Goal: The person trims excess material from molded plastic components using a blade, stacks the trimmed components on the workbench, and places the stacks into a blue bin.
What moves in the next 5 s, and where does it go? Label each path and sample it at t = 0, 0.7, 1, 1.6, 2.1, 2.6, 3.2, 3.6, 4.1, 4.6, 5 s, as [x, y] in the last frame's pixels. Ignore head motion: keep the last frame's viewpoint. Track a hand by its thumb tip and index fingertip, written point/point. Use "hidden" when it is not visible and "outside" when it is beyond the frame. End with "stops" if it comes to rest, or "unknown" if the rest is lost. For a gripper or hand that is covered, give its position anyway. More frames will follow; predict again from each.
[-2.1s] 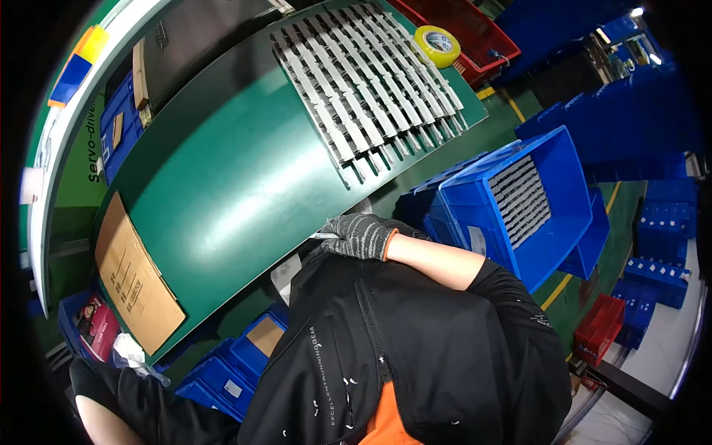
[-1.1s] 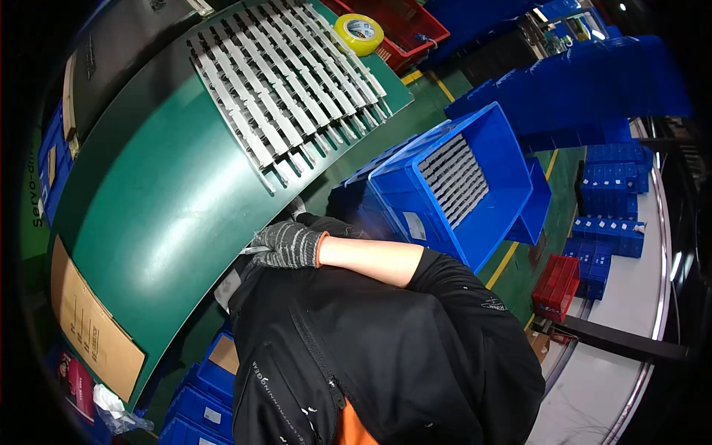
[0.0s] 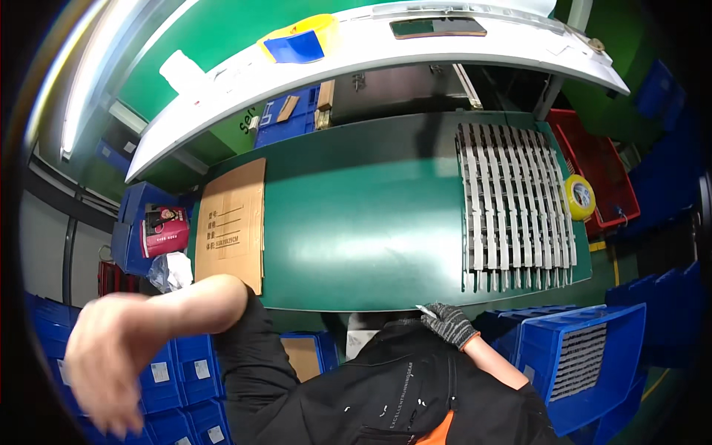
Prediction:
small metal trimming blade: [426, 311] hidden hidden hidden hidden [426, 288] [422, 294] [415, 252] [431, 247] [448, 241] [434, 251]
long gray ribbed plastic component: hidden hidden hidden hidden [410, 83] [391, 171] [369, 267] [357, 272] [400, 276] [385, 285] [395, 289]
long gray ribbed plastic component: hidden hidden hidden hidden [433, 84] [416, 172] [400, 227] stops
right hand: [424, 320]/[426, 309] [424, 310]/[428, 311] [425, 314]/[426, 314] [427, 302]/[427, 302] [422, 310]/[423, 308] [420, 293]/[424, 295] [419, 306]/[416, 312] [416, 266]/[412, 268] [433, 235]/[430, 239] [448, 252]/[440, 254] [441, 263]/[441, 261]

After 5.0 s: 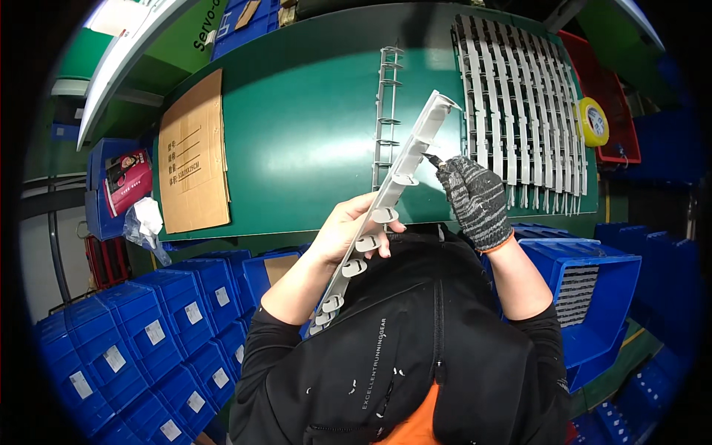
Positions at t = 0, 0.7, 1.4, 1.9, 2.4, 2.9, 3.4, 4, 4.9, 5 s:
small metal trimming blade: [434, 160] [420, 189] [480, 154] [520, 124] [457, 160] [438, 164] [418, 169] [483, 122] [438, 143] [433, 146]
long gray ribbed plastic component: [384, 209] [379, 197] [376, 197] [413, 169] [425, 178] [398, 167] [386, 164] [446, 126] [408, 96] [388, 125]
left hand: [381, 217]/[396, 200] [378, 202]/[397, 193] [379, 199]/[406, 195] [374, 212]/[392, 191] [383, 224]/[404, 198] [387, 203]/[393, 204] [398, 206]/[392, 197] [375, 182]/[372, 156] [366, 174]/[367, 181] [363, 178]/[368, 186]
right hand: [443, 177]/[442, 174] [428, 200]/[435, 193] [467, 163]/[448, 166] [527, 113]/[492, 115] [462, 166]/[453, 165] [472, 163]/[459, 177] [430, 177]/[431, 177] [459, 137]/[453, 136] [423, 190]/[418, 208] [435, 160]/[427, 173]

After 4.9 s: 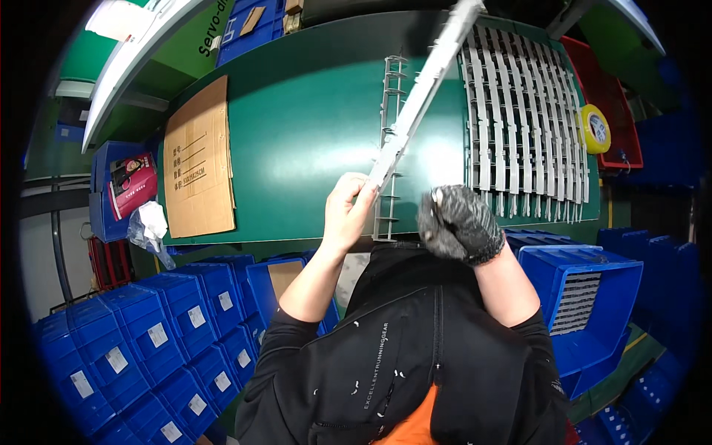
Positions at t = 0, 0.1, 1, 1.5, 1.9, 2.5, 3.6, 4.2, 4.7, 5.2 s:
small metal trimming blade: [442, 154] [437, 156] [389, 189] [393, 163] [393, 165] hidden [444, 170] [400, 182] [419, 172] [421, 161]
long gray ribbed plastic component: [414, 109] [395, 138] [367, 136] [337, 137] [342, 130] stops
long gray ribbed plastic component: [389, 142] [389, 142] [389, 142] [383, 138] [402, 135] [257, 175] [352, 230] [355, 225] [358, 228] [324, 182]
left hand: [372, 183]/[372, 190] [369, 187]/[374, 195] [348, 174]/[372, 175] [329, 177]/[343, 174] [333, 175]/[336, 169] [188, 73]/[203, 66] [387, 169]/[393, 185] [383, 168]/[393, 180] [383, 168]/[390, 178] [335, 160]/[335, 159]
right hand: [428, 200]/[423, 218] [440, 170]/[431, 183] [402, 197]/[400, 191] [390, 176]/[402, 165] [399, 177]/[407, 164] [396, 205]/[387, 190] [436, 179]/[439, 177] [398, 202]/[398, 199] [413, 188]/[410, 192] [409, 186]/[412, 192]

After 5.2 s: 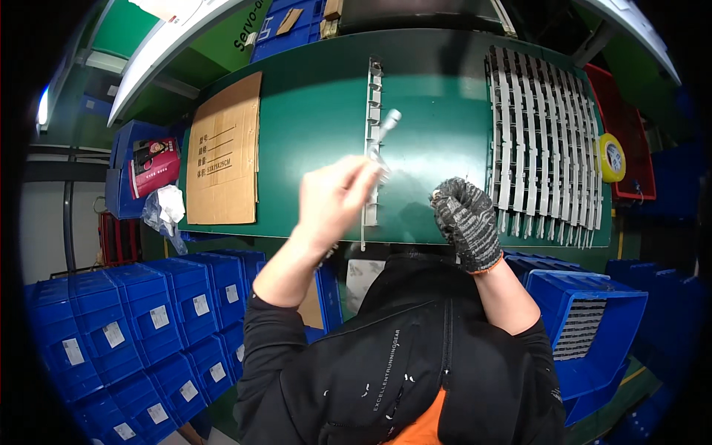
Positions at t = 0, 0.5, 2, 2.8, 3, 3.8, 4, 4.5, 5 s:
small metal trimming blade: [447, 176] [448, 169] [423, 187] [428, 169] [432, 173] [429, 174] [429, 175] [427, 175] [420, 195]
long gray ribbed plastic component: [362, 184] [301, 184] [386, 204] [405, 188] [407, 188] [416, 200] [466, 167] [446, 128] [442, 135]
left hand: [369, 165]/[368, 165] [152, 223]/[166, 231] [388, 169]/[409, 179] [403, 179]/[399, 194] [405, 181]/[398, 196] [409, 188]/[415, 190] [380, 212]/[387, 213] [372, 198]/[373, 223] [390, 188]/[394, 208]
right hand: [434, 198]/[436, 204] [429, 178]/[419, 180] [429, 200]/[435, 198] [440, 184]/[437, 180] [438, 188]/[436, 187] [460, 168]/[453, 166] [538, 131]/[527, 131] [436, 187]/[432, 181] [435, 202]/[432, 200]

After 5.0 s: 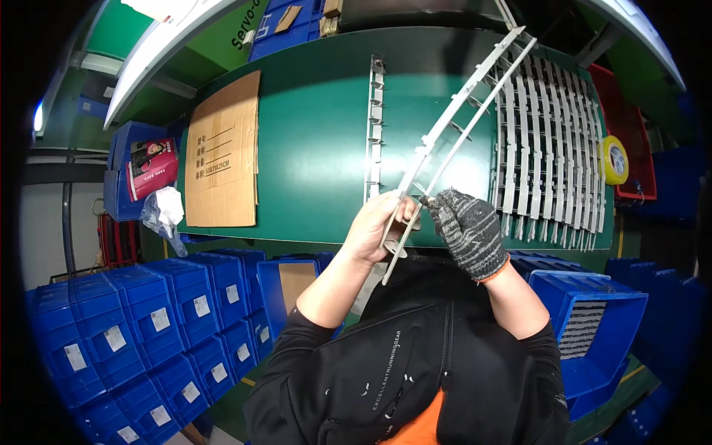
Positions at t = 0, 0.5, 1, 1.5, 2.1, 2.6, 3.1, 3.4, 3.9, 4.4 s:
small metal trimming blade: [424, 200] [427, 197] [438, 185] [436, 184] [447, 189] [460, 167] [420, 187] [394, 213] [370, 230] [388, 226]
long gray ribbed plastic component: [375, 139] [375, 139] [375, 139] [374, 149] [388, 185] [391, 164] [399, 138] [412, 119] [482, 124] hidden
long gray ribbed plastic component: [447, 139] [441, 139] [424, 146] [421, 157] [419, 191] [434, 156] [407, 142] [418, 123] [484, 129] hidden
wide stack of gray plastic components: [530, 150] [530, 150] [530, 150] [530, 150] [530, 150] [530, 150] [530, 150] [530, 150] [530, 150] [519, 136]
left hand: [394, 193]/[398, 214] [408, 198]/[414, 211] [419, 215]/[411, 214] [372, 197]/[370, 186] [388, 209]/[393, 200] [391, 199]/[394, 191] [399, 165]/[385, 153] [420, 141]/[410, 133] [488, 137]/[477, 124] [494, 141]/[473, 123]
right hand: [439, 208]/[436, 205] [436, 211]/[438, 204] [428, 191]/[434, 182] [427, 194]/[433, 180] [429, 206]/[422, 196] [438, 187]/[444, 170] [411, 202]/[424, 176] [403, 222]/[409, 198] [393, 236]/[392, 230] [545, 152]/[548, 147]

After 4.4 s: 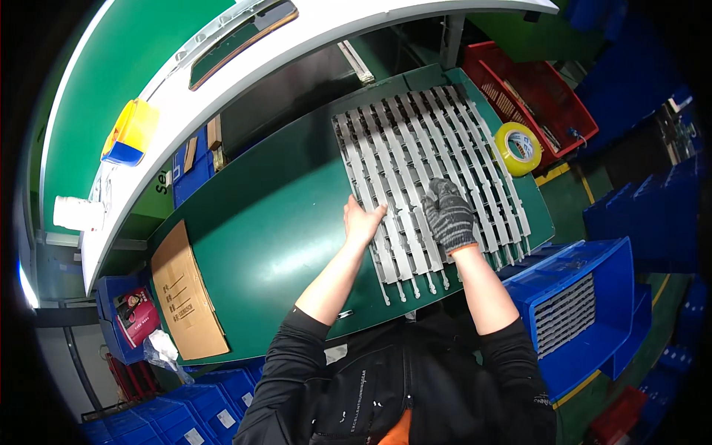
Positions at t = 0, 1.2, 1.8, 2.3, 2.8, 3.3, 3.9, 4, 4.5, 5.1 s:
wide stack of gray plastic components: [400, 195] [367, 213] [475, 223] [561, 320] [553, 316] [550, 309] [558, 315] stops
narrow stack of gray plastic components: [482, 176] [482, 176] [482, 176] [482, 176] [482, 176] [482, 176] [482, 176] [482, 176] [454, 168] [438, 180]
left hand: [384, 207]/[361, 197] [353, 231]/[322, 214] [457, 256]/[425, 216] [561, 316]/[568, 283] [549, 310]/[552, 287] [536, 307]/[542, 285] [553, 297]/[555, 280] [557, 286]/[562, 269] [428, 178]/[410, 175] [405, 194]/[384, 180]
right hand: [427, 199]/[433, 189] [391, 221]/[422, 187] [503, 254]/[532, 232] [560, 337]/[570, 344] [554, 330]/[561, 343] [548, 319]/[548, 328] [577, 296]/[583, 297] [584, 274]/[589, 271] [474, 180]/[486, 179] [446, 213]/[463, 204]

